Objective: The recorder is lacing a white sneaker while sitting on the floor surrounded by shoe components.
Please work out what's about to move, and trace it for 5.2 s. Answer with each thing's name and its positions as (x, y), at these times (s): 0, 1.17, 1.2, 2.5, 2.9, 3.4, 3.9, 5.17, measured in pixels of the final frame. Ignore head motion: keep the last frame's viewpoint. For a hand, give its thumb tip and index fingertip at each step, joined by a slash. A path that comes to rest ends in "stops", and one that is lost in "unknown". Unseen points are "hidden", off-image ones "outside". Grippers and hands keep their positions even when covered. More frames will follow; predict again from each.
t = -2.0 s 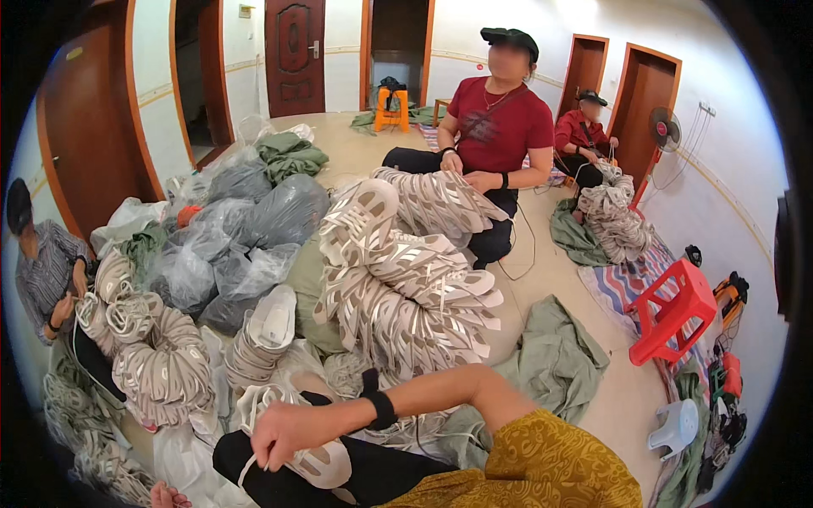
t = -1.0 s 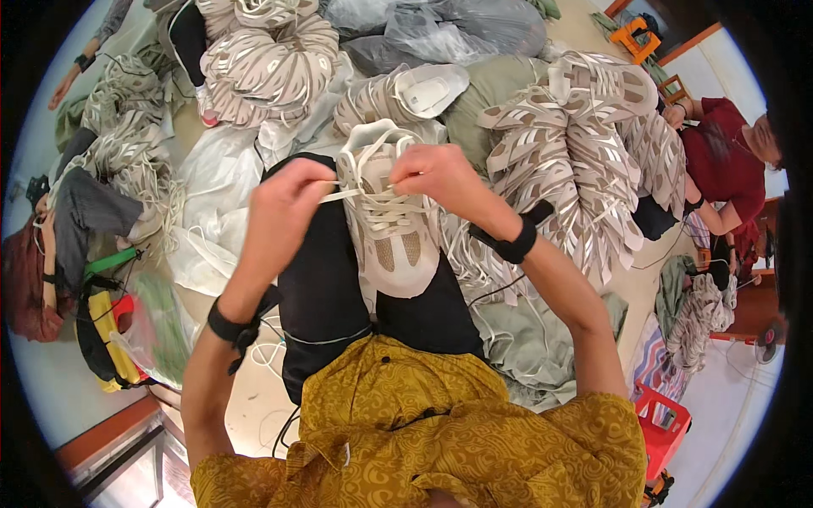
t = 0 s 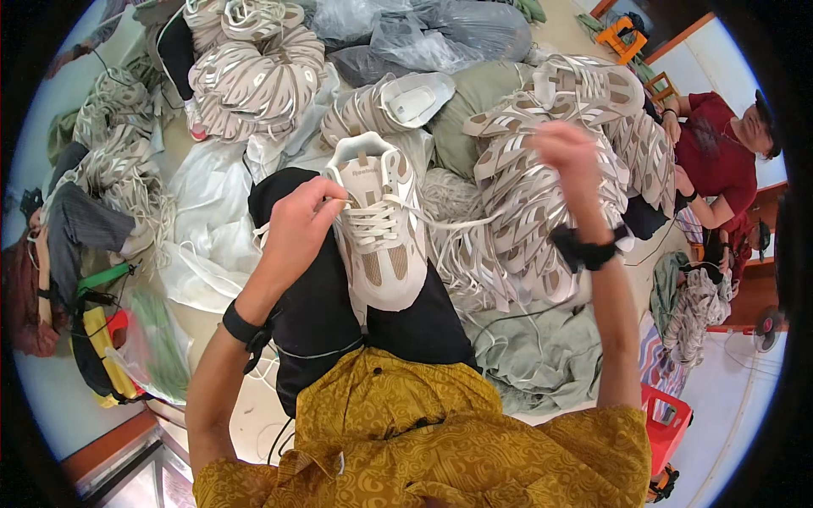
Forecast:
white and beige sneaker upper: (380, 226) (378, 232) (377, 233) (376, 233) (380, 233) (378, 233) (365, 244) (370, 238)
white shoelace: (375, 216) (369, 220) (369, 220) (363, 225) (367, 224) (370, 219) (350, 231) (360, 232)
left hand: (334, 202)/(337, 197) (351, 201)/(351, 196) (352, 202)/(352, 197) (345, 202)/(347, 199) (346, 204)/(348, 199) (349, 195)/(349, 189) (331, 202)/(336, 188) (341, 204)/(341, 200)
right hand: (545, 143)/(538, 138) (385, 192)/(391, 193) (386, 192)/(392, 193) (370, 202)/(369, 199) (373, 196)/(373, 192) (376, 196)/(366, 180) (353, 201)/(342, 191) (359, 199)/(345, 188)

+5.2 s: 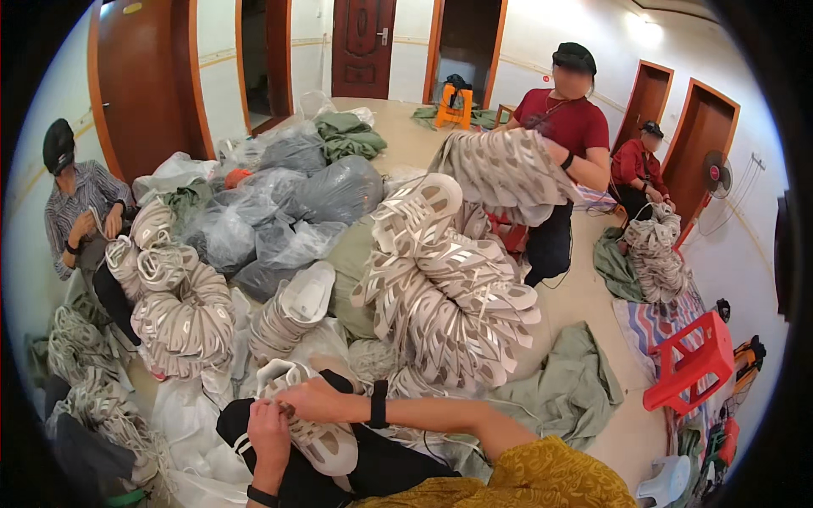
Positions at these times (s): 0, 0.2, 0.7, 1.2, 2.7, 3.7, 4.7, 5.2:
white and beige sneaker upper: (314, 429) (313, 429) (299, 395) (312, 423) (314, 429) stops
right hand: (292, 406)/(279, 403) (292, 408)/(275, 402) (335, 492)/(318, 474) outside (298, 405)/(285, 400) stops

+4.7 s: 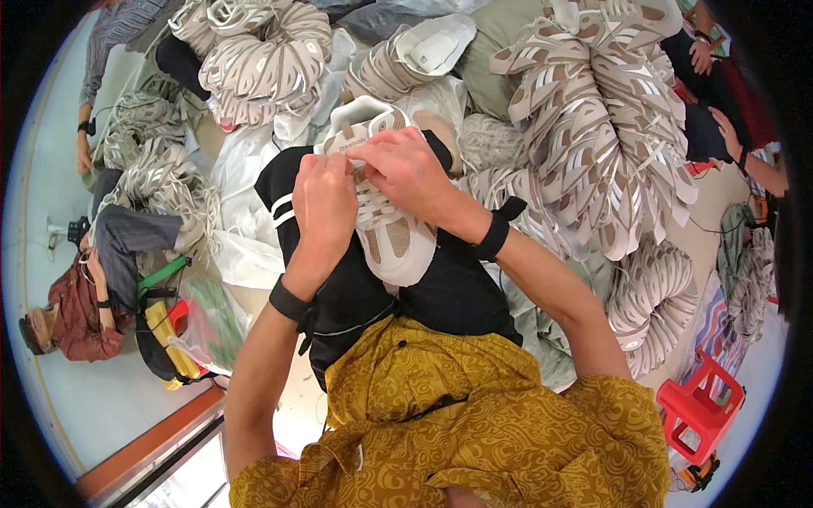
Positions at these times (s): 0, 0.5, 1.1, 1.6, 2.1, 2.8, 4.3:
white shoelace: (372, 203) (374, 202) (377, 202) (378, 201) (384, 199) (379, 199) (326, 221)
left hand: (347, 172)/(346, 168) (348, 177)/(351, 177) (352, 176)/(353, 171) (355, 179)/(353, 172) (359, 179)/(358, 169) (355, 184)/(356, 173) (378, 227)/(380, 194)

